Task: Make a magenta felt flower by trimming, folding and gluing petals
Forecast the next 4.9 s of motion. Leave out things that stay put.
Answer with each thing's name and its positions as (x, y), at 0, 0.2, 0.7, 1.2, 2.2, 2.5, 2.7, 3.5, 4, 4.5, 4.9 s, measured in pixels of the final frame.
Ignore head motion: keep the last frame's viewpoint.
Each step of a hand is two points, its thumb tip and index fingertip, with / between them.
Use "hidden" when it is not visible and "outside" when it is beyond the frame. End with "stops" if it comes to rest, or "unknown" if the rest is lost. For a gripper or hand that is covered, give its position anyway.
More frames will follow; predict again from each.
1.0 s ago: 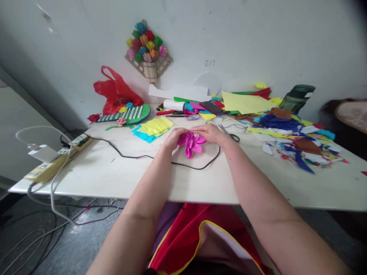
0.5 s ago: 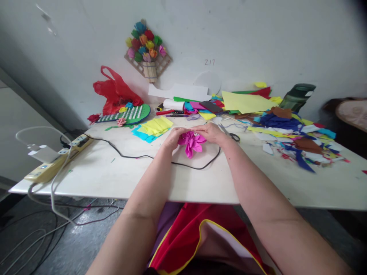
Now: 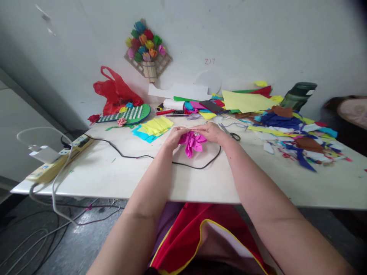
left hand: (190, 130)/(186, 134) (191, 130)/(186, 135) (193, 132)/(186, 136) (193, 131)/(187, 136) (194, 129)/(188, 135) (194, 130)/(189, 135) (195, 130)/(189, 135) (193, 132)/(191, 135) (186, 127)/(189, 129) (184, 129)/(188, 128) (187, 130)/(188, 124)

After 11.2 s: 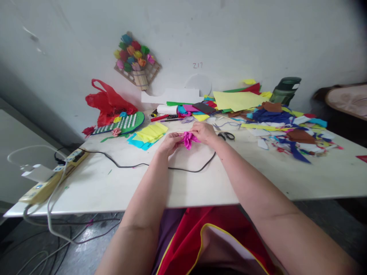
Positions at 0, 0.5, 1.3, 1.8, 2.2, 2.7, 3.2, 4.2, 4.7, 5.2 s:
left hand: (187, 138)/(188, 136) (183, 135)/(185, 135) (185, 134)/(185, 135) (189, 136)/(187, 136) (187, 137)/(184, 135) (186, 136)/(183, 132) (182, 132)/(184, 132) (187, 135)/(185, 137) (184, 131)/(185, 133) (185, 132)/(183, 137)

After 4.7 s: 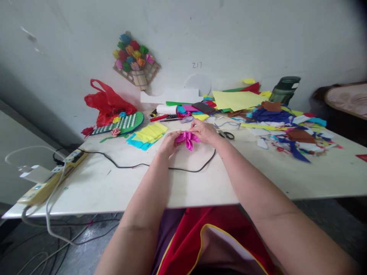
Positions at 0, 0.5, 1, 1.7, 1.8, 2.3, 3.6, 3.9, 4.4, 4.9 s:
left hand: (183, 131)/(185, 133) (184, 132)/(183, 136) (184, 132)/(183, 135) (186, 131)/(185, 132) (186, 131)/(185, 132) (182, 131)/(182, 133) (180, 134)/(179, 132) (178, 134)/(178, 131) stops
right hand: (191, 132)/(188, 133) (190, 133)/(187, 134) (192, 132)/(186, 134) (191, 132)/(189, 131) (191, 132)/(190, 130) (191, 132)/(188, 133) (193, 131)/(190, 130) (200, 129)/(198, 128) (211, 129)/(207, 128) (201, 135)/(200, 128)

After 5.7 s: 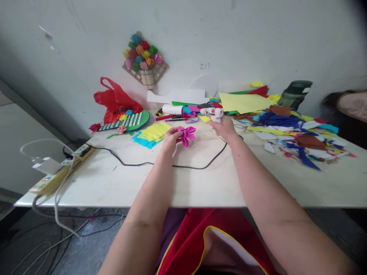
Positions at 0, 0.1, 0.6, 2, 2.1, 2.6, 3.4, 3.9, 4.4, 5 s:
white hot glue gun: (213, 114) (211, 113) (202, 120) (200, 123) (200, 123) (201, 122) (205, 117) (217, 108) (202, 126) (201, 131)
right hand: (209, 122)/(211, 123) (207, 122)/(209, 124) (199, 131)/(205, 134) (198, 133)/(204, 134) (198, 133)/(204, 133) (199, 133)/(206, 134) (200, 127)/(207, 131) (212, 112)/(211, 119) (205, 132)/(205, 128) (204, 129)/(203, 126)

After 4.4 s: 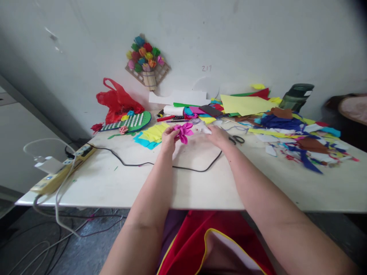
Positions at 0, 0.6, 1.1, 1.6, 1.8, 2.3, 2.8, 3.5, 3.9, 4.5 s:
magenta felt flower: (183, 132) (191, 136) (192, 139) stops
left hand: (181, 130)/(178, 127) (187, 133)/(185, 130) (191, 136)/(188, 132) stops
right hand: (206, 134)/(207, 130) (205, 131)/(205, 127) (196, 134)/(190, 131) (196, 133)/(193, 133) (195, 132)/(195, 134) (194, 132)/(196, 135) stops

